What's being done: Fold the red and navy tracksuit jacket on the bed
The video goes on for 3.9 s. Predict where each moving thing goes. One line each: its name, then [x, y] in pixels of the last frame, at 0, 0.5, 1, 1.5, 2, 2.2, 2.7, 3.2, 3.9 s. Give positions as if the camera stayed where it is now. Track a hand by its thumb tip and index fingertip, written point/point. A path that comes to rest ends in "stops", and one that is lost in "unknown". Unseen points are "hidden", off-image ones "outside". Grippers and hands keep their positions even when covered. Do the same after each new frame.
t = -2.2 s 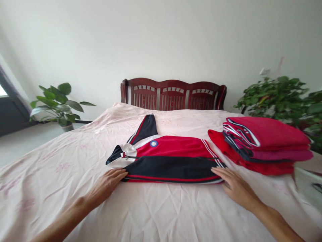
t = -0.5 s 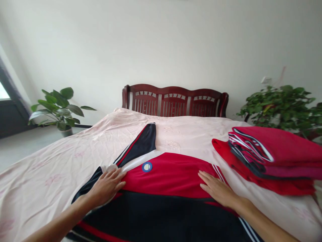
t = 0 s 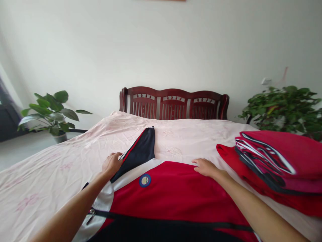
red and navy tracksuit jacket: [169, 205] [170, 206] [166, 216] [163, 219] [158, 219] [156, 217] [152, 214] [158, 221] [164, 226]
right hand: [196, 168]/[192, 162] [198, 166]/[197, 166] [218, 203]/[217, 204] [217, 197]/[217, 200] [191, 187]/[189, 192] [170, 167]/[169, 161] [149, 144]/[148, 146] [179, 173]/[177, 168] [211, 186]/[211, 177]

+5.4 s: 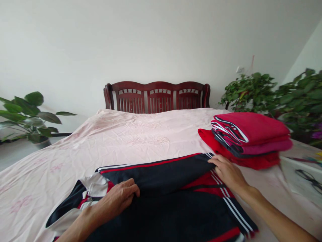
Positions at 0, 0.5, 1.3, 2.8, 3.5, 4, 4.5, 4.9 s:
red and navy tracksuit jacket: [156, 196] [162, 200] [157, 204] [153, 207] [160, 203] [159, 205] [159, 202] [152, 203]
left hand: [132, 193]/[138, 198] [128, 176]/[130, 182] [116, 173]/[116, 166] [126, 197]/[127, 200] [112, 174]/[112, 172] [114, 171]/[115, 166] [141, 188]/[139, 174] [185, 191]/[181, 174]
right hand: [218, 165]/[207, 162] [222, 162]/[213, 157] [217, 169]/[212, 167] [230, 187]/[225, 182] [213, 177]/[202, 170] [212, 171]/[207, 166] [211, 175]/[210, 166] [217, 173]/[213, 177]

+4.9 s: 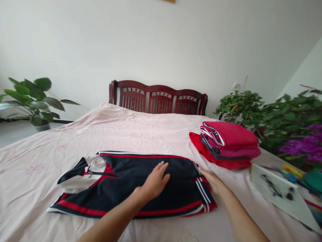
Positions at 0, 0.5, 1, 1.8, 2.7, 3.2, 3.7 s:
red and navy tracksuit jacket: [141, 183] [135, 183] [122, 184] [118, 188] [121, 187] [114, 185] [81, 178]
left hand: [168, 174]/[167, 163] [181, 164]/[179, 158] [128, 155]/[135, 154] [127, 173]/[135, 165] [137, 177]/[136, 165] [127, 168]/[131, 160] [59, 167]/[74, 165]

